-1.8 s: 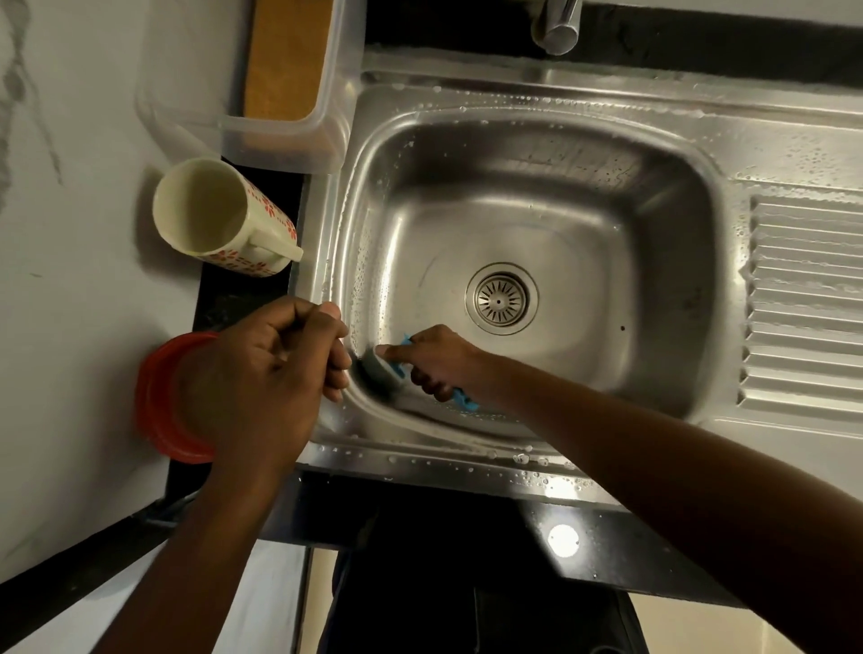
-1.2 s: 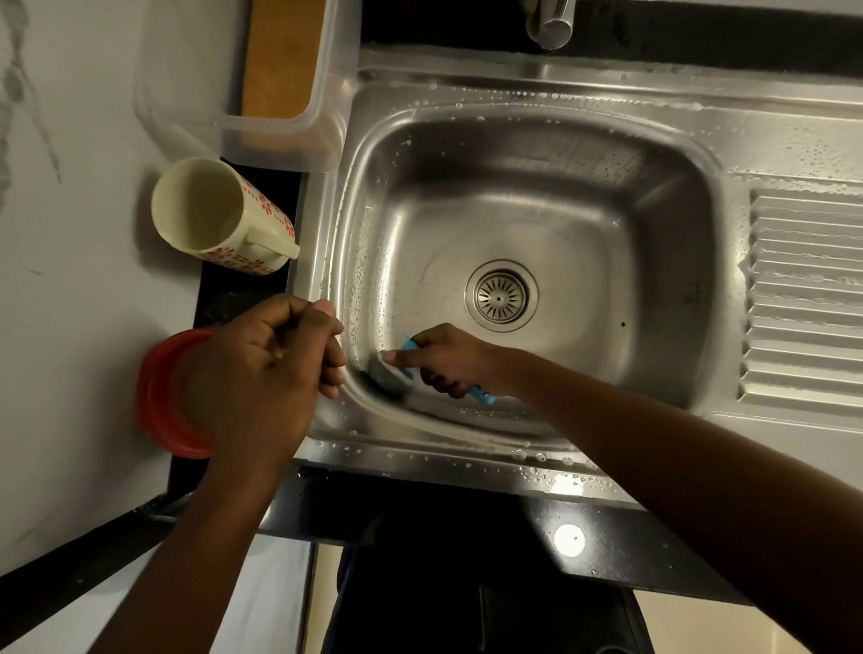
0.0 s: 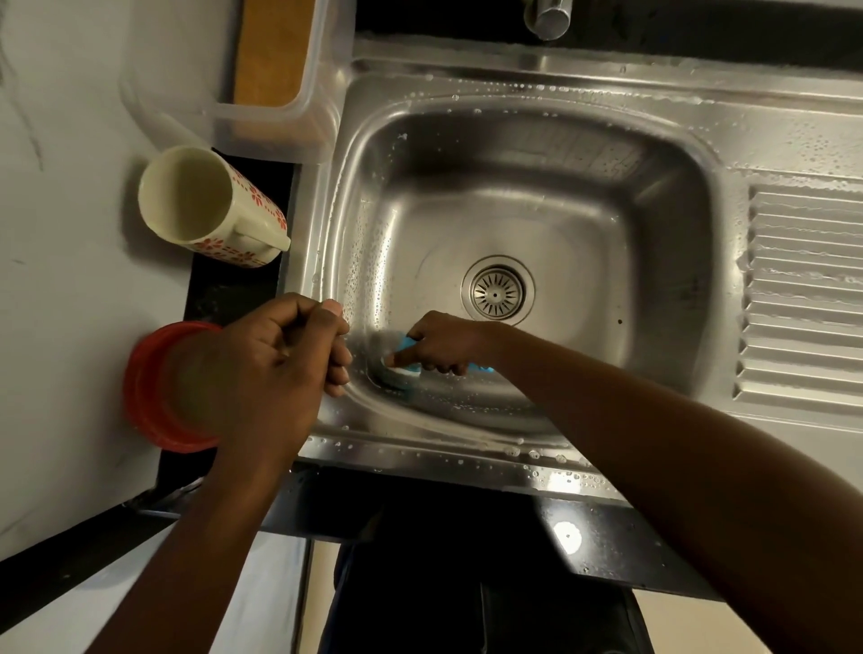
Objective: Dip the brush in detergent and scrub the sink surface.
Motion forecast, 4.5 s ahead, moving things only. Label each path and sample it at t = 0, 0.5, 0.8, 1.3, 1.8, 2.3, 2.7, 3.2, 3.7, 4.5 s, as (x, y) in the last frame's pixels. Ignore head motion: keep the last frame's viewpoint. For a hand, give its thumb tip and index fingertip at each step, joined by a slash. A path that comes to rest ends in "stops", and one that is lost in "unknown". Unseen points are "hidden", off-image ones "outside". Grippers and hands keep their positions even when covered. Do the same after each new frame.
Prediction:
blue dish brush: (406, 364) (504, 386) (435, 375) (602, 393) (499, 379) (626, 376) (601, 311) (626, 375) (335, 322) (163, 409)
left hand: (328, 304)/(341, 331) (335, 296)/(347, 325) (337, 300)/(349, 329) (368, 301)/(379, 333) (378, 313)/(390, 347) (407, 320)/(420, 348) (391, 337)/(404, 366) (344, 377)/(360, 412) (230, 426)/(257, 455) (123, 494)/(156, 515)
right hand: (388, 363)/(418, 370) (495, 390)/(517, 389) (422, 379)/(449, 382) (581, 398)/(614, 386) (482, 388)/(517, 390) (608, 391)/(628, 365) (623, 333)/(612, 302) (611, 402)/(642, 368) (323, 328)/(351, 311) (164, 410)/(137, 375)

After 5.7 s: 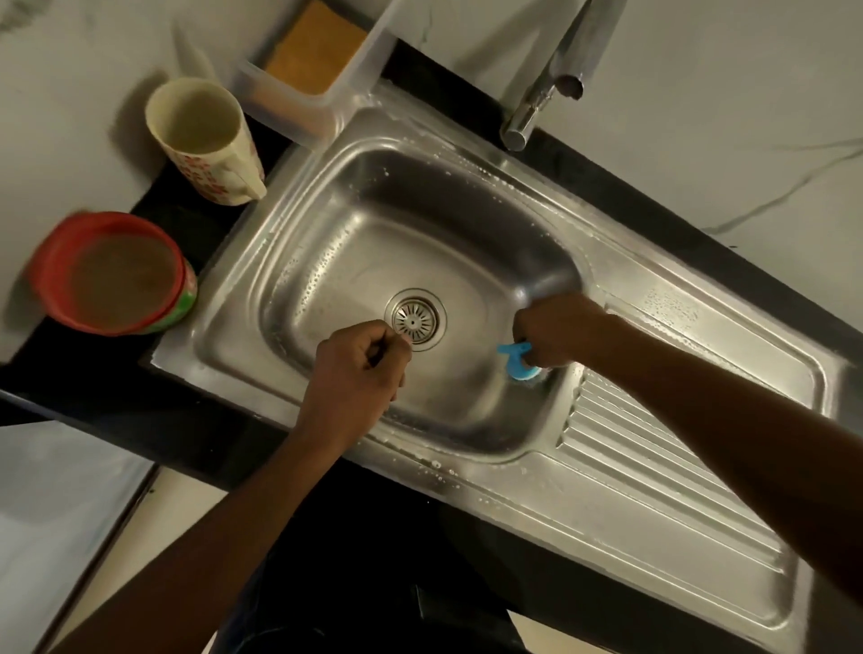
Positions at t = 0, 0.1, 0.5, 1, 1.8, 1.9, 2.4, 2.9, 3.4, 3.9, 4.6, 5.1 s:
blue dish brush: (520, 361) (522, 354) (497, 384) (496, 326) (536, 331) (532, 347) (541, 327) (510, 402) (476, 412) (532, 319) (531, 286) (515, 258)
left hand: (403, 340)/(402, 367) (407, 339)/(407, 364) (401, 339)/(399, 367) (387, 354)/(385, 382) (409, 356)/(406, 386) (406, 357)/(405, 388) (407, 360)/(404, 391) (410, 363)/(408, 391) (407, 363)/(408, 388) (419, 359)/(415, 388) (417, 356)/(411, 388) (412, 358)/(408, 386)
right hand: (524, 358)/(526, 340) (525, 347)/(531, 330) (500, 382)/(497, 359) (515, 324)/(508, 315) (542, 319)/(546, 310) (532, 341)/(529, 321) (543, 328)/(544, 308) (513, 403)/(533, 382) (482, 417)/(490, 396) (543, 313)/(544, 301) (561, 282)/(561, 273) (532, 275)/(520, 236)

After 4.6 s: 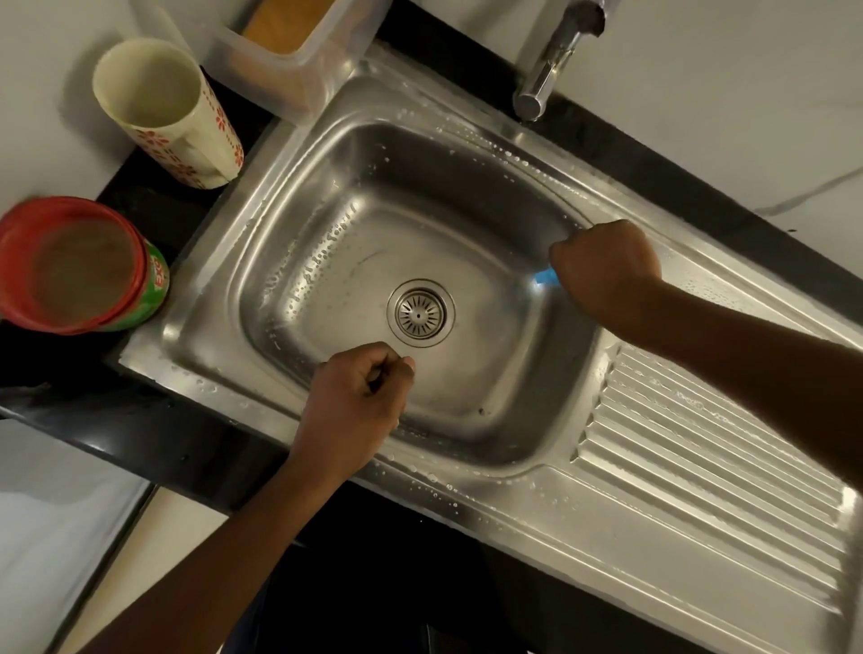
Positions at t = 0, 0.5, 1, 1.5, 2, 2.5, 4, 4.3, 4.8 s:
blue dish brush: (546, 278) (528, 246) (463, 201) (467, 197) (556, 260) (589, 251) (390, 180) (432, 180) (387, 168)
left hand: (408, 360)/(401, 396) (403, 361)/(398, 393) (404, 342)/(397, 377) (401, 348)/(397, 382) (420, 348)/(418, 379) (433, 340)/(429, 372) (385, 323)/(374, 357) (370, 319)/(362, 350) (350, 311)/(338, 343)
right hand: (581, 274)/(581, 263) (548, 265)/(534, 220) (480, 220)/(469, 180) (479, 206)/(477, 173) (577, 277)/(562, 228) (608, 257)/(601, 216) (419, 185)/(387, 157) (471, 194)/(440, 149) (407, 156)/(369, 141)

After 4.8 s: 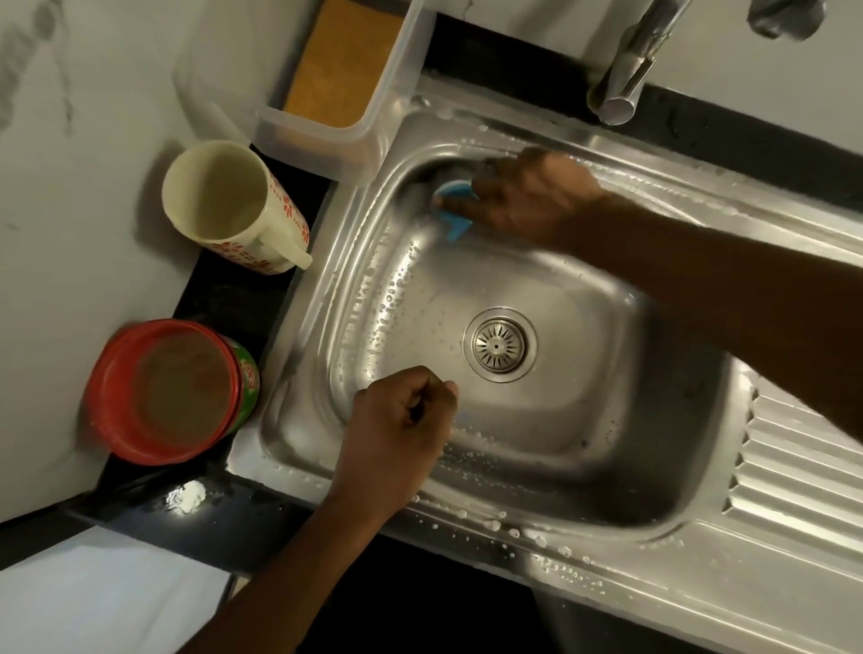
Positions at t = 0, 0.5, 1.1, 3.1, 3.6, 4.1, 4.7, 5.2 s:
blue dish brush: (456, 209) (428, 239) (505, 238) (484, 225) (610, 275) (688, 294) (693, 323) (659, 318)
left hand: (448, 382)/(442, 420) (451, 385)/(446, 420) (445, 382)/(438, 419) (417, 390)/(411, 426) (440, 394)/(436, 428) (441, 376)/(443, 411) stops
right hand: (478, 193)/(433, 184) (455, 240)/(424, 249) (497, 246)/(524, 228) (499, 257)/(501, 251) (597, 277)/(596, 280) (714, 290)/(828, 318) (626, 314)/(651, 332) (646, 336)/(647, 341)

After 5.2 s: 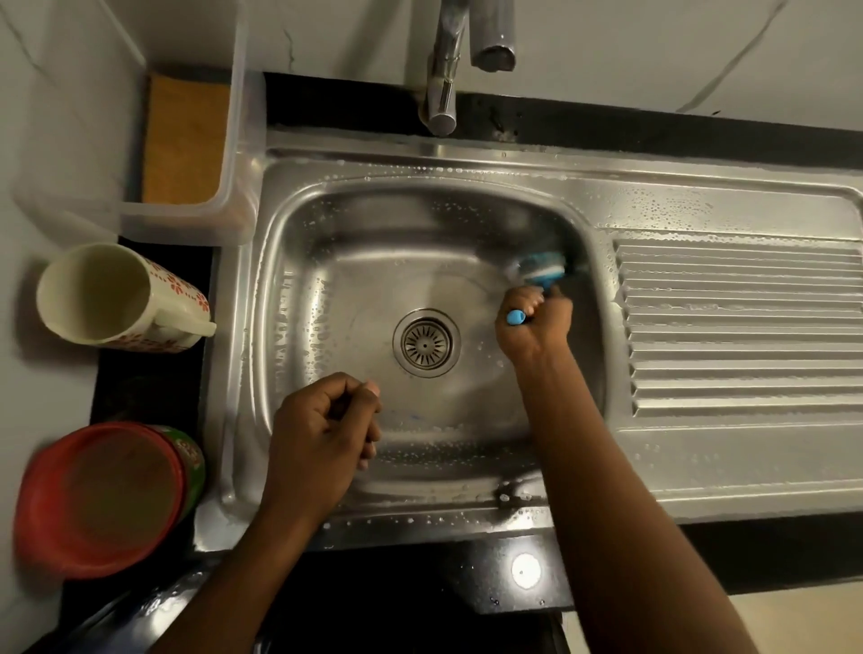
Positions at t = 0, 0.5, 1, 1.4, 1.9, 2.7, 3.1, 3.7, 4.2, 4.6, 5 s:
blue dish brush: (539, 278) (463, 262) (430, 284) (366, 293) (409, 267) (333, 288) (365, 296) (486, 270) (433, 291) (498, 304) (492, 309)
left hand: (370, 388)/(375, 418) (354, 389)/(359, 418) (352, 390)/(357, 419) (349, 397)/(353, 428) (352, 400)/(358, 427) (344, 394)/(351, 420) (345, 387)/(352, 413) (358, 378)/(362, 408) (364, 376)/(369, 404) (378, 373)/(383, 401) (380, 371)/(385, 399)
right hand: (536, 296)/(536, 300) (457, 282)/(469, 266) (438, 300)/(444, 290) (375, 307)/(379, 299) (414, 282)/(421, 274) (336, 295)/(347, 290) (373, 303)/(382, 292) (488, 284)/(490, 289) (436, 315)/(443, 301) (500, 318)/(501, 322) unknown

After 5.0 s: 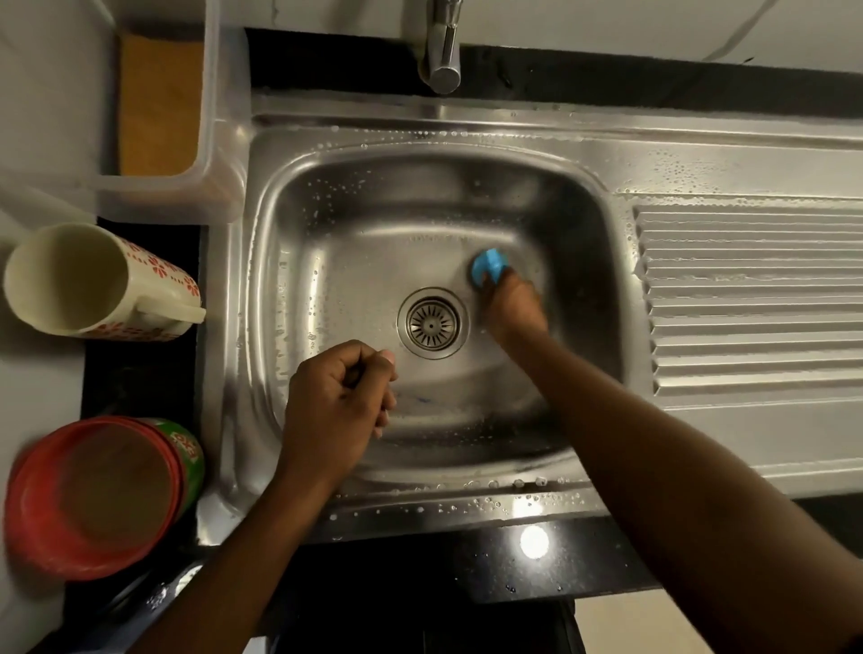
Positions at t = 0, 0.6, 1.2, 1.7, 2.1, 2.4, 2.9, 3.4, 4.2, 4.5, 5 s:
blue dish brush: (501, 286) (491, 296) (435, 392) (460, 400) (378, 376) (446, 395) (339, 383) (493, 397) (544, 364) (526, 397) (539, 374)
left hand: (384, 355)/(390, 384) (371, 366)/(377, 396) (361, 372)/(370, 398) (356, 369)/(367, 395) (341, 377)/(352, 406) (325, 380)/(340, 409) (312, 389)/(327, 416) (340, 375)/(354, 402) (363, 353)/(372, 385) (378, 346)/(387, 375) (397, 336)/(406, 363)

